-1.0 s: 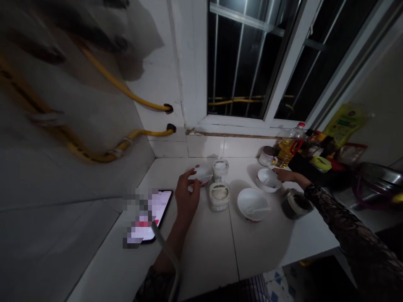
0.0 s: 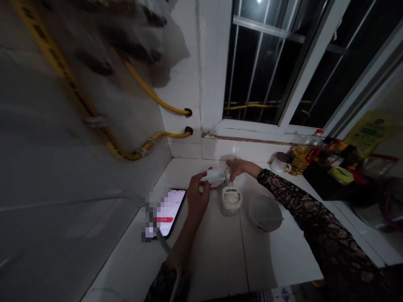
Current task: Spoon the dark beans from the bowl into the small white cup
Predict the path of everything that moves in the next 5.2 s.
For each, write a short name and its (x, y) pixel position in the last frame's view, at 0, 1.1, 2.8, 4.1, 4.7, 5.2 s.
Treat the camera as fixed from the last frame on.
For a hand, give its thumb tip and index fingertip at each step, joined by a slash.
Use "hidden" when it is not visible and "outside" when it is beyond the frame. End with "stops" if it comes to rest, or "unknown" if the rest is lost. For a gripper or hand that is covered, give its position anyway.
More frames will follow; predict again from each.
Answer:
white bowl with red pattern: (215, 176) (211, 178) (255, 178) stops
small white lidded jar: (229, 172) (269, 177) (275, 177) stops
cream lidded seasoning jar: (231, 200) (231, 200) (231, 200) (232, 179) stops
left hand: (206, 182)/(207, 174) (200, 181)/(196, 172) unknown
right hand: (231, 183)/(226, 165) (271, 181)/(268, 165) (299, 227)/(293, 225) stops

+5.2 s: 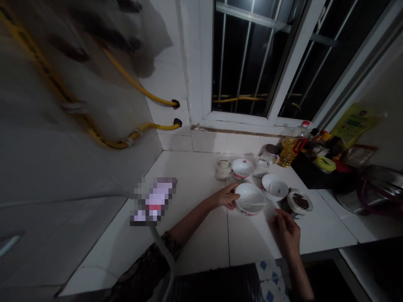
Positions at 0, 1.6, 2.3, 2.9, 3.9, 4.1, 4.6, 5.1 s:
white ceramic bowl: (275, 187) (275, 187) (275, 187) (275, 187) (275, 187) (275, 187) (274, 186) (262, 193)
wide white bowl with spoon: (249, 199) hidden (203, 171) stops
white-rimmed cup with clear flip lid: (299, 203) (299, 203) (299, 203) (299, 203) (299, 203) (299, 203) (300, 205) (269, 234)
right hand: (278, 213)/(275, 211) (278, 213)/(274, 211) (278, 213)/(275, 211) (278, 213)/(274, 211) (288, 205)/(310, 196) (287, 205)/(309, 196) (289, 208)/(309, 199) (258, 244)/(279, 215)

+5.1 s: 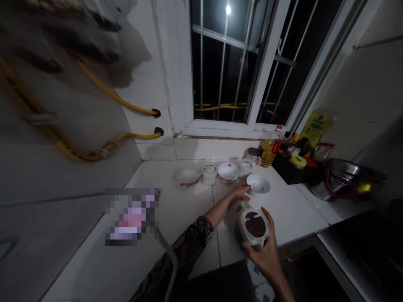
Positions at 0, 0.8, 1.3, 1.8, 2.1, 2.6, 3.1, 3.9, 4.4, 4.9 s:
white ceramic bowl: (247, 192) (219, 210) (215, 212) stops
white-rimmed cup with clear flip lid: (254, 226) (265, 216) (232, 177) (202, 184) (200, 190) stops
small white plastic spoon: hidden (218, 212) (218, 212) (218, 212) (218, 212) (218, 212) (218, 212) (242, 193) (236, 197) (247, 184)
right hand: (245, 238)/(261, 208) (254, 224)/(272, 199) (223, 189)/(237, 163) (199, 199)/(203, 164) (200, 206)/(199, 167) (203, 204)/(199, 167) (223, 196)/(220, 188) (242, 199)/(244, 203) (234, 202)/(235, 207) (245, 189)/(247, 196)

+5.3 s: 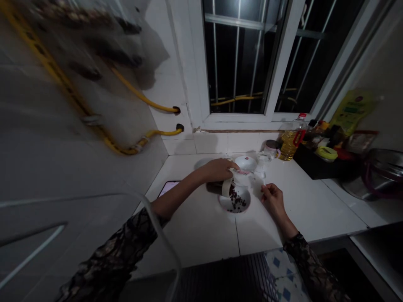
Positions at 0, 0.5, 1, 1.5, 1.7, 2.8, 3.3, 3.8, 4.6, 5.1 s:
white-rimmed cup with clear flip lid: (222, 185) (225, 181) (227, 178) (232, 177) (231, 177) (233, 186) (233, 190) (231, 189) (211, 180) (210, 184)
small white plastic spoon: (264, 179) (264, 179) (263, 179) hidden hidden (264, 179) (264, 178) (263, 178) (259, 182) (252, 184)
right hand: (261, 184)/(263, 191) (261, 184)/(264, 191) (260, 184)/(264, 190) (262, 185)/(265, 190) (261, 185)/(265, 190) (261, 185)/(265, 190) (261, 184)/(265, 190) (261, 184)/(265, 191) (257, 186)/(260, 192) (251, 197)/(254, 195)

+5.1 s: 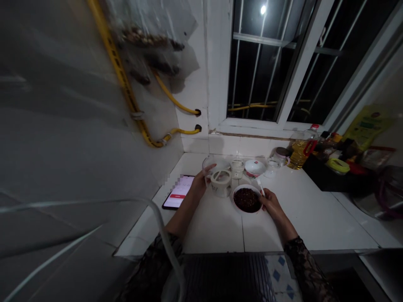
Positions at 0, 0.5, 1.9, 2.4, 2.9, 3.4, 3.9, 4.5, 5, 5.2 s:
white-rimmed cup with clear flip lid: (221, 182) hidden (227, 195) (227, 194) (227, 195) (228, 196) (229, 190) stops
small white plastic spoon: (260, 186) (272, 188) (264, 185) stops
right hand: (259, 199)/(261, 198) (266, 197)/(273, 199) (259, 195)/(265, 197) (260, 197)/(265, 197) (261, 199)/(265, 199) (262, 199)/(267, 198) (263, 198)/(268, 197) (262, 197)/(267, 197) (264, 189)/(267, 193) (259, 193)/(265, 194)

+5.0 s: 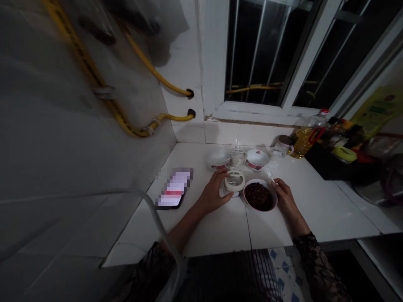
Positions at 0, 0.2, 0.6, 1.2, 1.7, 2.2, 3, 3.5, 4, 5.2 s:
small white plastic spoon: (271, 176) (271, 179) (273, 177) (270, 177) (267, 171) (267, 182) (262, 182) (263, 182) (262, 182) (260, 175)
right hand: (271, 182)/(272, 186) (266, 186)/(271, 187) (266, 184)/(272, 185) (276, 175)/(275, 182) (274, 171)/(275, 172) (274, 171)/(273, 178) (269, 170)/(266, 175) (268, 171)/(267, 173) (270, 171)/(269, 173) (270, 167)/(269, 169)

